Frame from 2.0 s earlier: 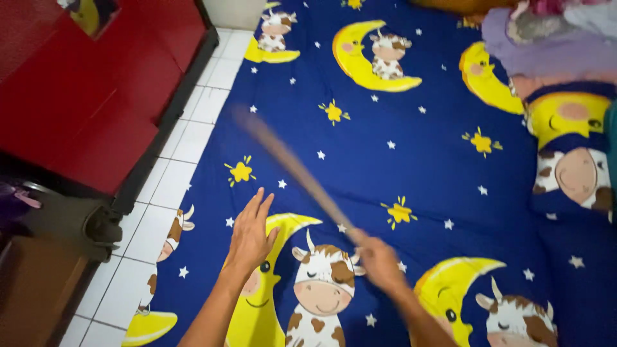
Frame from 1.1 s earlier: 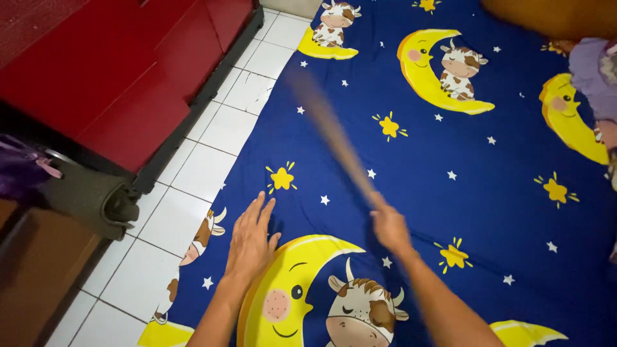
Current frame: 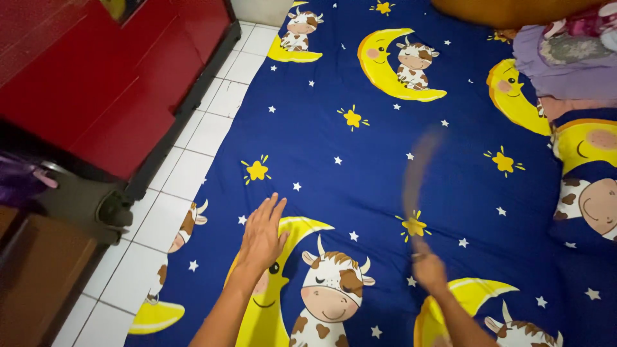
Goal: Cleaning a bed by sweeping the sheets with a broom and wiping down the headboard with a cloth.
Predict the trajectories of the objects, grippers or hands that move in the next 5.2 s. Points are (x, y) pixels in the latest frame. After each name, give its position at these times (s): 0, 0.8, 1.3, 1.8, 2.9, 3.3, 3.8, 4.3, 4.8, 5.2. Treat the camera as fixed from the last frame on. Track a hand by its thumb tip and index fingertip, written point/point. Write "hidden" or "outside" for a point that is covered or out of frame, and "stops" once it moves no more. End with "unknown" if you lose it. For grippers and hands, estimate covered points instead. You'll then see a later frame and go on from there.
brown stick broom: (413, 193) (435, 257) (554, 302) outside (262, 273) (194, 340) outside (421, 278) outside (402, 298)
left hand: (286, 232)/(282, 200) (377, 309)/(377, 280) outside/(385, 317) outside/(305, 342) outside outside outside outside outside outside
right hand: (415, 252)/(418, 240) outside/(450, 343) outside outside outside/(294, 344) outside outside outside/(439, 328) outside outside

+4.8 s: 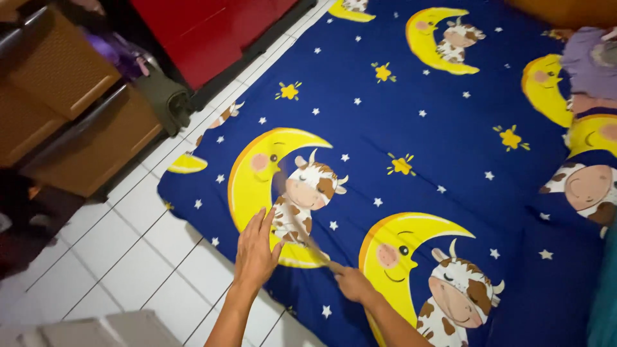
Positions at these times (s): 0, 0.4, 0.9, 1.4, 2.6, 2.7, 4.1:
brown stick broom: (301, 229) (405, 185) (295, 239) (447, 192) (396, 85) (376, 72) (291, 0)
left hand: (282, 244)/(271, 210) (255, 266)/(242, 234) (268, 270)/(257, 236) (279, 243)/(268, 209) (231, 109)/(226, 78) (227, 101)/(222, 69) outside
right hand: (338, 275)/(333, 266) (418, 258)/(422, 238) (333, 281)/(324, 264) (442, 253)/(447, 244) (392, 145)/(403, 131) (382, 135)/(391, 120) (282, 55)/(299, 50)

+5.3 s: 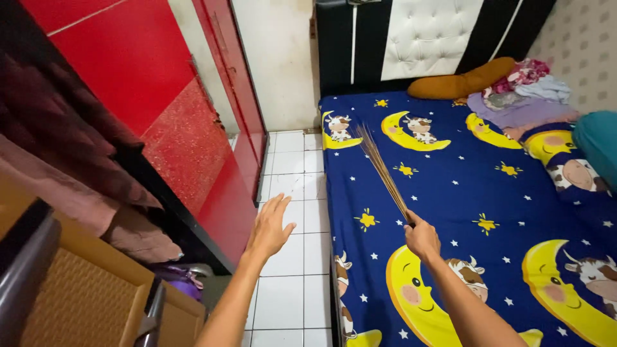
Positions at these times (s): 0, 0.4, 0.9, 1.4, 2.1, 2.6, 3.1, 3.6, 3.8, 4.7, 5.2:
brown stick broom: (387, 178) (369, 160) (377, 138) (385, 136) (418, 146) (448, 168) (348, 161) (395, 160) (355, 148) (363, 141) (360, 139)
left hand: (293, 223)/(287, 195) (294, 197)/(291, 173) (311, 156)/(310, 136) (313, 137)/(315, 121) (341, 132)/(344, 118) (352, 135)/(356, 124) (353, 139)/(356, 128) (358, 137)/(360, 127) (360, 137)/(362, 126) stops
right hand: (406, 226)/(407, 208) (385, 203)/(388, 188) (390, 171)/(394, 164) (390, 164)/(396, 160) (414, 173)/(423, 172) (436, 191)/(443, 190) (353, 169)/(351, 164) (392, 184)/(394, 186) (363, 163)/(364, 163) (370, 169)/(373, 164) (370, 157)/(371, 159)

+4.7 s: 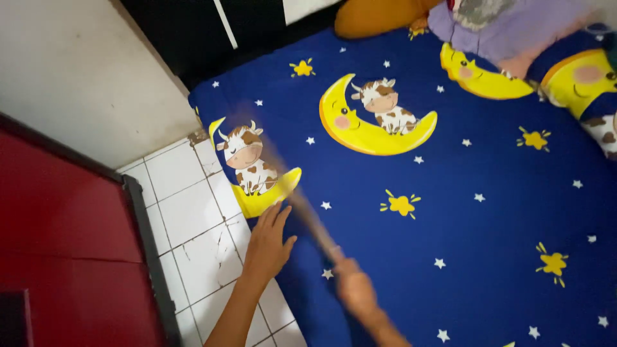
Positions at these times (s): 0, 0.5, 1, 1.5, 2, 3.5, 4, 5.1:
brown stick broom: (297, 200) (288, 196) (420, 190) (359, 157) (453, 148) (251, 132) (354, 133) (335, 146)
left hand: (295, 236)/(287, 205) (301, 234)/(295, 201) (297, 229)/(291, 196) (314, 216)/(310, 180) (327, 183)/(325, 153) (296, 137)/(292, 112) (290, 133)/(284, 109) (279, 145)/(273, 118)
right hand: (339, 269)/(338, 251) (327, 239)/(327, 234) (416, 234)/(417, 241) (399, 217)/(396, 199) (472, 203)/(478, 189) (297, 174)/(293, 168) (368, 178)/(366, 175) (347, 191)/(347, 185)

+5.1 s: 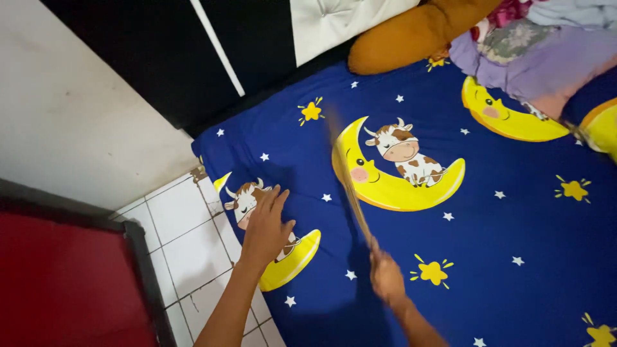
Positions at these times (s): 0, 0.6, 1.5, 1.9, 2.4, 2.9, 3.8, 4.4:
brown stick broom: (353, 198) (423, 201) outside outside outside stops
left hand: (292, 224)/(285, 191) (381, 252)/(384, 216) outside/(600, 318) outside outside outside outside (35, 172)/outside
right hand: (368, 259)/(367, 250) (472, 303)/(472, 276) outside outside outside outside unknown

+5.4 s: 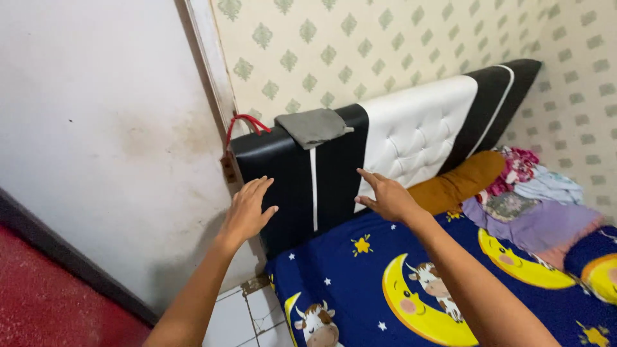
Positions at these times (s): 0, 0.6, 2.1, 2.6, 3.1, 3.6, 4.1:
gray cloth: (313, 126) (313, 126) (326, 125) (317, 123) (310, 127) (318, 130) (349, 121)
left hand: (275, 209)/(269, 179) (256, 163)/(253, 140) (263, 128)/(258, 132) (264, 135)/(256, 129) (259, 135)/(252, 129) (264, 135)/(256, 134) (258, 137)/(253, 134)
right hand: (358, 198)/(360, 167) (293, 144)/(301, 124) (302, 129)/(306, 118) (298, 127)/(298, 117) (288, 127)/(293, 117) (297, 130)/(300, 119) (326, 121)/(330, 111)

